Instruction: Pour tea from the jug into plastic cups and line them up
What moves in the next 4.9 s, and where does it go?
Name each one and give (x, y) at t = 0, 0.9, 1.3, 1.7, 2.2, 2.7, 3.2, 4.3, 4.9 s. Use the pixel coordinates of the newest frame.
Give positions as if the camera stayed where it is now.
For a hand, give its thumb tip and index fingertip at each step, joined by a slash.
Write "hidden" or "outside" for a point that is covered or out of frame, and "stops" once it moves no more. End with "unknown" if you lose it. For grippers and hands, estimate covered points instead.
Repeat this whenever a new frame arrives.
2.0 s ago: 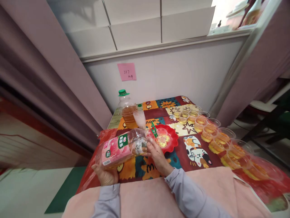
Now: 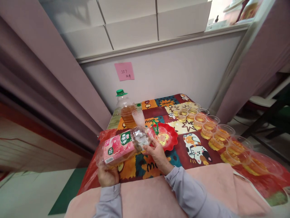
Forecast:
left hand: (103, 157)/(106, 151) (104, 158)/(104, 151) (105, 158)/(103, 148) (105, 156)/(103, 146) (103, 157)/(103, 148) (101, 160)/(103, 150) (100, 161)/(99, 150) (100, 161)/(100, 149) (100, 160)/(100, 148)

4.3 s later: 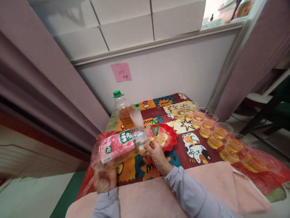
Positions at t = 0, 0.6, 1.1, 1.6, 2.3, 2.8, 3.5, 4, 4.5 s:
clear plastic cup: (161, 136) (161, 136) (161, 136) (161, 136) (161, 136) (161, 136) (158, 138) (159, 136) (182, 115)
right hand: (143, 145)/(143, 141) (143, 144)/(143, 140) (143, 145)/(143, 140) (143, 144)/(143, 141) (142, 147)/(145, 137) (139, 154)/(147, 136) (155, 136)/(157, 126) (158, 136)/(159, 126) (180, 120)/(183, 108)

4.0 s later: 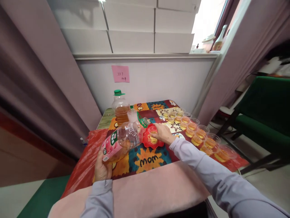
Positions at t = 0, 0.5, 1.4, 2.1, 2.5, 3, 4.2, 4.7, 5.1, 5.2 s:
clear plastic cup: (153, 134) (174, 117) (173, 120) (177, 124) stops
clear plastic cup: hidden hidden hidden (131, 118) (132, 117) (134, 116) (154, 136) (154, 135) (154, 132) (155, 132)
right hand: (152, 134)/(154, 126) (172, 121)/(174, 111) (173, 124)/(176, 117) (134, 119)/(133, 119) (134, 119)/(135, 120) (136, 118)/(137, 118) (155, 135)/(154, 128) (152, 137)/(158, 126) (150, 133)/(157, 123) (149, 132)/(156, 123)

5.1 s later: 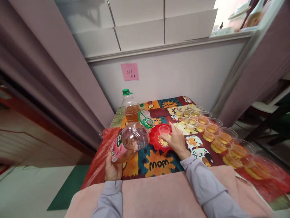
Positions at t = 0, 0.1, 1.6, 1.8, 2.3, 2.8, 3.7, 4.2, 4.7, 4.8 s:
left hand: (109, 150)/(115, 143) (109, 150)/(115, 143) (107, 150)/(112, 143) (106, 150)/(112, 142) (113, 152)/(112, 145) (113, 151)/(113, 144) (108, 151)/(110, 145) stops
right hand: (160, 134)/(168, 123) (159, 134)/(166, 123) (155, 135)/(151, 130) (155, 135)/(151, 130) (154, 135)/(150, 132) (155, 134)/(150, 133) stops

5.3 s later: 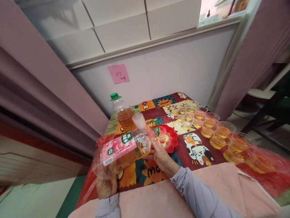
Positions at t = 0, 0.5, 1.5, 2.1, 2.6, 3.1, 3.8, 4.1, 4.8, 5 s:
left hand: (102, 162)/(104, 153) (100, 163)/(101, 153) (101, 164)/(100, 154) (102, 162)/(101, 153) (101, 164)/(102, 153) (106, 161)/(108, 149) (107, 164)/(109, 154) (127, 169)/(106, 157) (125, 164)/(104, 156) (125, 163)/(104, 155)
right hand: (150, 137)/(145, 141) (150, 137)/(145, 140) (150, 137)/(145, 140) (150, 136)/(145, 140) (150, 136)/(145, 139) (150, 137)/(146, 136) (138, 144)/(142, 133) (129, 144)/(133, 135) (157, 138)/(159, 128) (158, 134)/(159, 126)

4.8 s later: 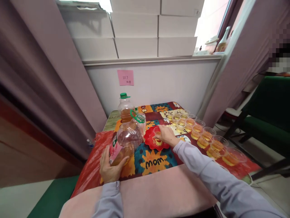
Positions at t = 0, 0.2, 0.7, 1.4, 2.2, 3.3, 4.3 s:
clear plastic cup: (157, 135) (158, 134) (189, 126) (190, 127) (188, 129) stops
clear plastic cup: hidden hidden hidden hidden (142, 120) (157, 129) (156, 135)
right hand: (156, 136)/(158, 128) (157, 133)/(158, 126) (183, 133)/(183, 120) (184, 132)/(187, 122) (143, 122)/(141, 119) (157, 129)/(158, 130) (167, 138)/(168, 135)

